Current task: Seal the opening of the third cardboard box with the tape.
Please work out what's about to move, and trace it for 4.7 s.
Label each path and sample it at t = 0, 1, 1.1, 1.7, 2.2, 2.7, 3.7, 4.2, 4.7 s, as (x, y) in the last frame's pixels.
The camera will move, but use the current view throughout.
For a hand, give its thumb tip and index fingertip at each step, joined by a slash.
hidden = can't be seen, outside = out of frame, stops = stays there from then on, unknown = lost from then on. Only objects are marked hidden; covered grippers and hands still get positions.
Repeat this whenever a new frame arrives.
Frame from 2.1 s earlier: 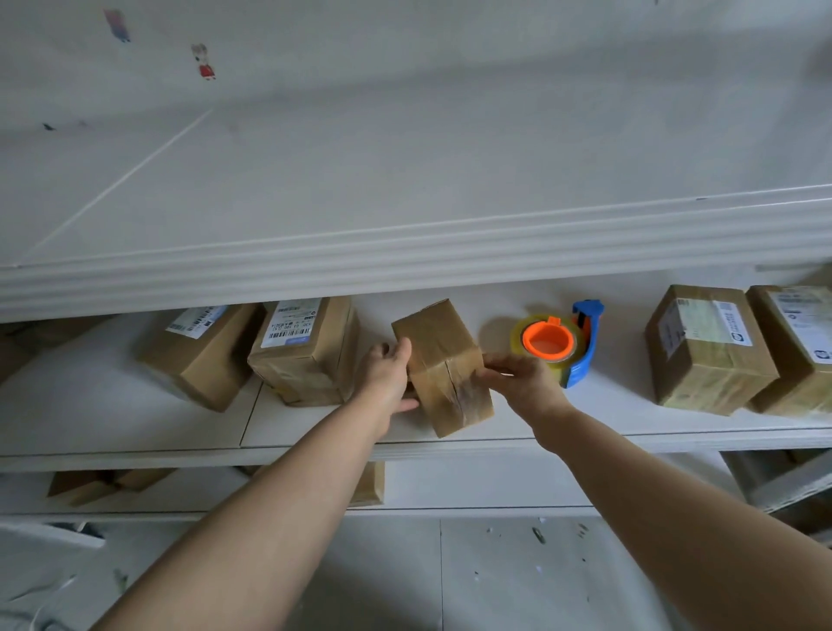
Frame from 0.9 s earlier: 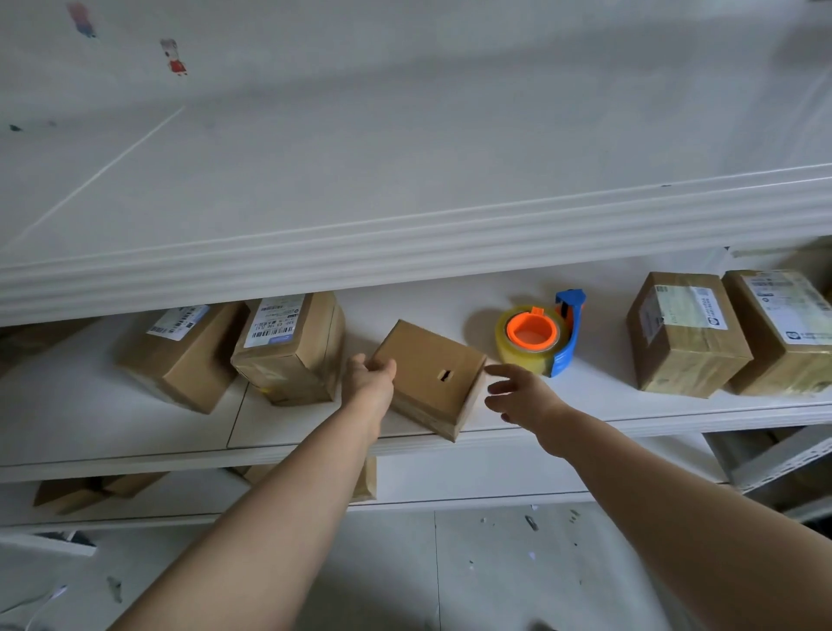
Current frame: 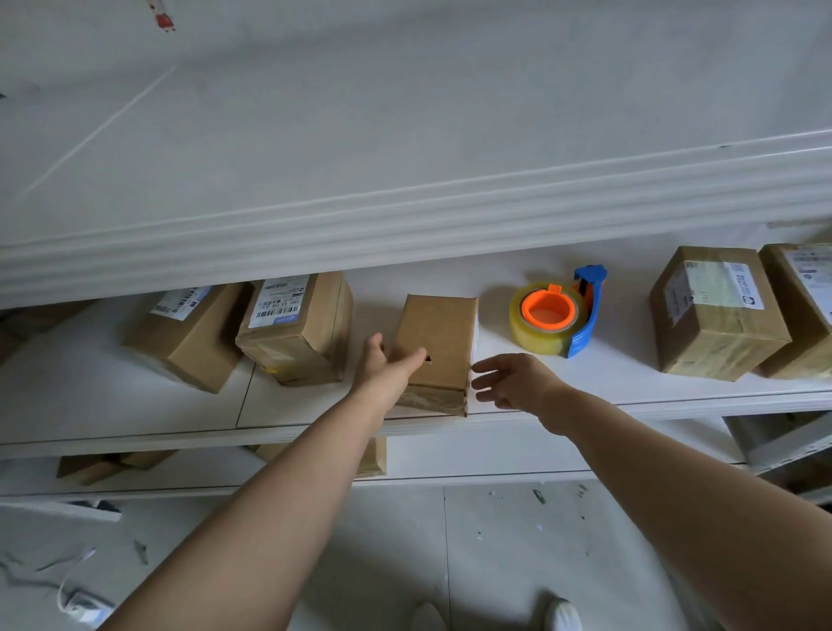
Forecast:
small cardboard box with a hole: (434, 354) (432, 354) (428, 348) (428, 348) (428, 348) (428, 348) (434, 359) (428, 357) (470, 373)
blue and orange tape dispenser: (556, 314) (556, 314) (556, 314) (556, 309) (583, 303) (562, 394) (328, 435) (321, 379) (395, 354)
left hand: (425, 347)/(378, 332) (377, 382)/(380, 297) (375, 370)/(372, 290) (556, 336)/(549, 318) (590, 332)/(572, 290) (559, 413)/(547, 358) (353, 456)/(328, 392) (342, 400)/(310, 350) (394, 385)/(383, 316)
right hand: (503, 393)/(474, 376) (505, 374)/(484, 355) (512, 371)/(487, 355) (643, 364)/(616, 349) (677, 374)/(653, 362) (631, 393)/(604, 386) (453, 412)/(456, 375) (440, 385)/(422, 301) (497, 371)/(474, 301)

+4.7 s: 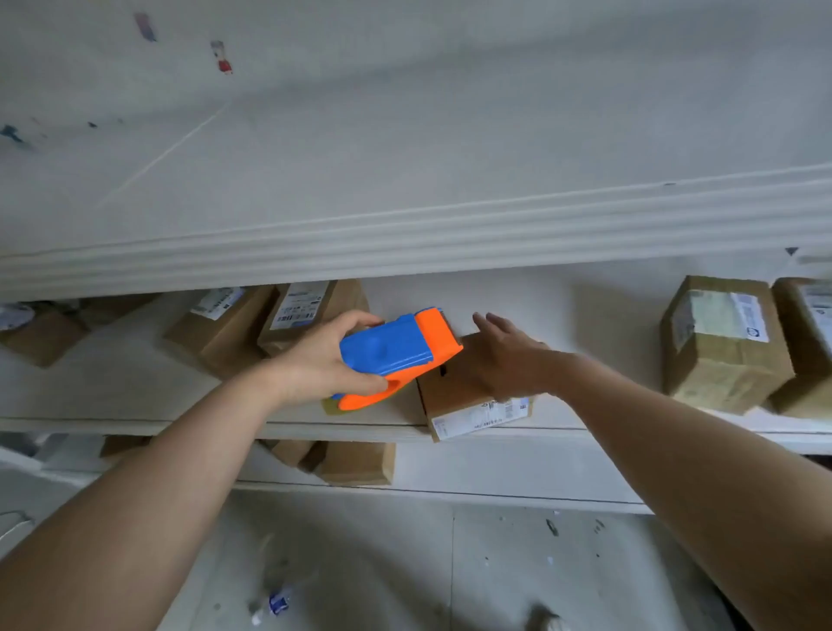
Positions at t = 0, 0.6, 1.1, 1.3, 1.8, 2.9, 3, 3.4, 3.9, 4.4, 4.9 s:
small cardboard box with a hole: (473, 388) (473, 386) (473, 386) (473, 386) (473, 386) (473, 386) (473, 386) (464, 385) (459, 392) (450, 401) (447, 396)
blue and orange tape dispenser: (390, 359) (392, 388) (416, 409) (430, 391) (426, 360) (439, 350) (439, 349) (430, 351) (416, 364) (397, 370) (309, 377)
left hand: (386, 386)/(387, 324) (379, 410)/(404, 346) (404, 448)/(423, 348) (409, 424)/(438, 341) (396, 382)/(437, 323) (408, 372)/(442, 322) (407, 372)/(443, 322) (400, 373)/(437, 323) (385, 382)/(426, 333) (373, 393)/(409, 328) (275, 394)/(318, 341)
right hand: (495, 387)/(480, 318) (471, 363)/(467, 371) (487, 385)/(487, 389) (504, 364)/(506, 371) (566, 332)/(567, 338) (528, 357)/(524, 363) (524, 359)/(518, 367) (517, 364)/(534, 352) (478, 418)/(491, 329) (451, 433)/(457, 332) (459, 434)/(456, 335)

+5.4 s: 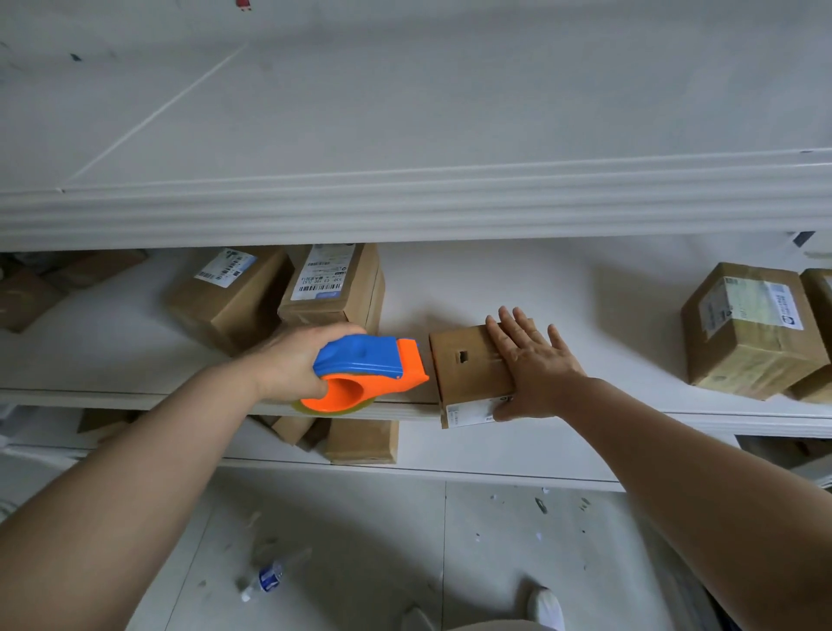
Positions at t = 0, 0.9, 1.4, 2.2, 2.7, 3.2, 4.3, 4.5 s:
small cardboard box with a hole: (482, 375) (486, 377) (488, 376) (490, 379) (491, 380) (492, 377) (506, 371) (527, 372)
blue and orange tape dispenser: (361, 370) (356, 368) (367, 375) (347, 349) (359, 365) (377, 375) (444, 334) (466, 328)
left hand: (321, 388)/(371, 338) (310, 379)/(365, 331) (320, 385)/(367, 339) (301, 354)/(354, 310) (314, 369)/(364, 327) (339, 375)/(383, 334) (400, 349)/(446, 283) (418, 336)/(474, 274)
right hand: (491, 413)/(490, 313) (490, 415)/(492, 316) (492, 416)/(496, 313) (500, 419)/(507, 308) (498, 420)/(505, 312) (474, 426)/(482, 328) (508, 388)/(500, 271) (507, 393)/(505, 258)

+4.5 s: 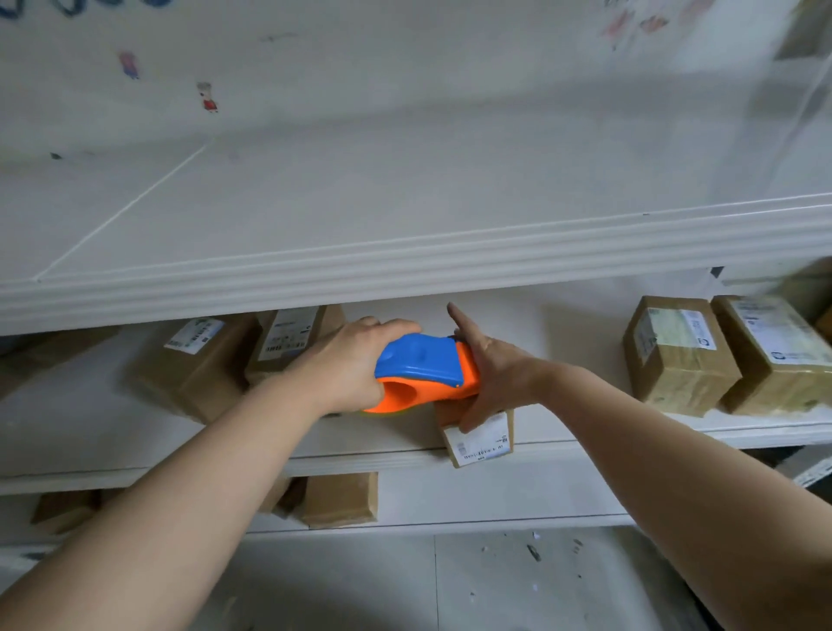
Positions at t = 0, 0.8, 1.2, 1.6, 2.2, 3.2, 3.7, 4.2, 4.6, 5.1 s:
small cardboard box with a hole: (474, 407) (479, 397) (475, 399) (479, 400) (461, 407) (457, 409) (456, 407) (455, 406) (457, 402) (462, 390)
blue and orange tape dispenser: (419, 372) (334, 389) (379, 400) (369, 400) (409, 374) (309, 400) (326, 411) (327, 413) (320, 418) (395, 361)
left hand: (374, 383)/(421, 322) (288, 410)/(339, 353) (339, 408)/(375, 359) (327, 409)/(367, 360) (369, 383)/(407, 332) (263, 416)/(317, 365) (282, 421)/(326, 375) (283, 422)/(326, 379) (278, 430)/(318, 383) (345, 372)/(390, 327)
right hand: (462, 430)/(451, 306) (476, 416)/(460, 313) (448, 436)/(443, 333) (458, 428)/(423, 332) (481, 442)/(480, 335) (475, 442)/(461, 340) (480, 439)/(462, 348) (440, 466)/(415, 377) (413, 450)/(393, 355) (467, 421)/(480, 319)

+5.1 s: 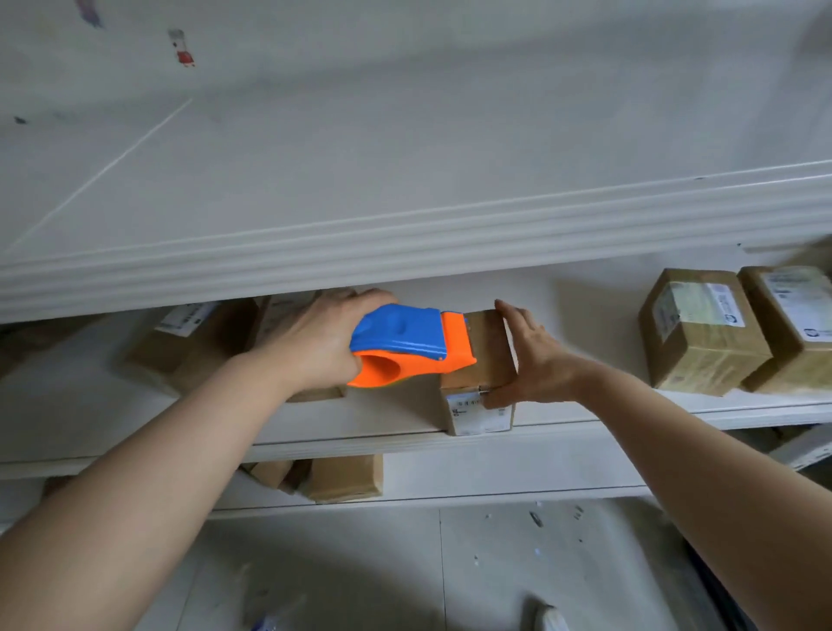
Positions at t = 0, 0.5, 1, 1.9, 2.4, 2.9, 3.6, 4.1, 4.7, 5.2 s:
small cardboard box with a hole: (476, 372) (484, 370) (481, 370) (481, 376) (499, 395) (495, 393) (500, 389) (502, 391) (516, 383) (535, 376)
blue and orange tape dispenser: (404, 345) (353, 336) (370, 357) (415, 341) (456, 349) (350, 368) (383, 384) (377, 393) (450, 349) (389, 356)
left hand: (351, 357)/(398, 308) (303, 350)/(348, 296) (324, 371)/(368, 323) (364, 359)/(403, 304) (404, 355)/(450, 309) (299, 383)/(345, 323) (336, 393)/(375, 348) (333, 401)/(372, 352) (400, 362)/(440, 301) (338, 373)/(380, 313)
right hand: (481, 405)/(495, 296) (482, 400)/(479, 279) (482, 397)/(464, 296) (501, 408)/(499, 296) (509, 425)/(511, 310) (514, 427)/(508, 308) (468, 448)/(458, 346) (452, 440)/(427, 341) (516, 416)/(505, 287) (535, 404)/(526, 282)

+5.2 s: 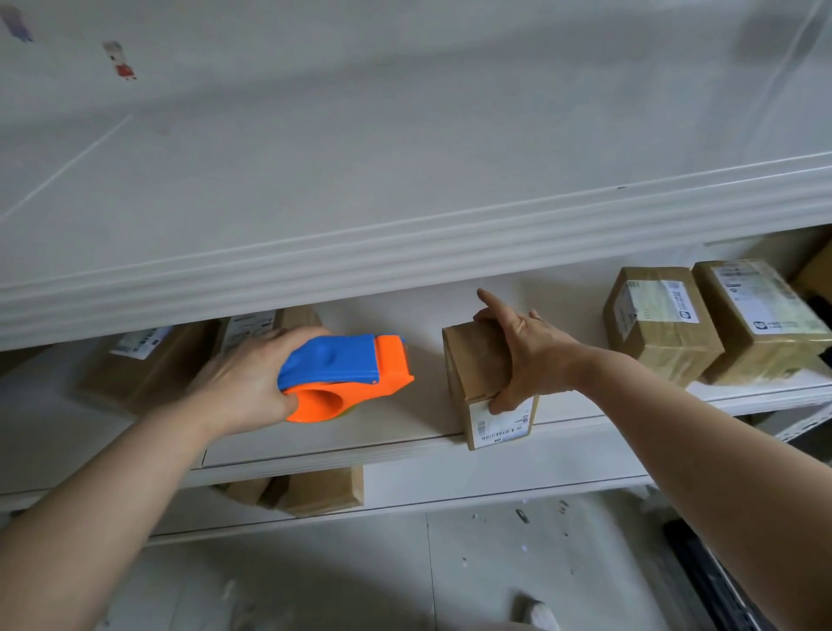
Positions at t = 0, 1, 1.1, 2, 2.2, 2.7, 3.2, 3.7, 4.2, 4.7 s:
blue and orange tape dispenser: (338, 375) (320, 408) (327, 408) (359, 374) (374, 362) (371, 372) stops
left hand: (287, 396)/(329, 330) (276, 431)/(312, 370) (279, 430)/(319, 370) (334, 387)/(344, 345) (354, 395)/(353, 340) (368, 404)/(387, 359) (457, 348)/(445, 321) (478, 319)/(461, 327) (420, 351)/(431, 367) (447, 359)/(435, 384)
right hand: (489, 412)/(477, 289) (468, 418)/(440, 309) (479, 416)/(440, 313) (476, 406)/(457, 302) (489, 412)/(458, 308) (469, 405)/(471, 301) (472, 385)/(488, 310) (489, 381)/(481, 335) (495, 354)/(504, 355) (506, 359)/(508, 367)

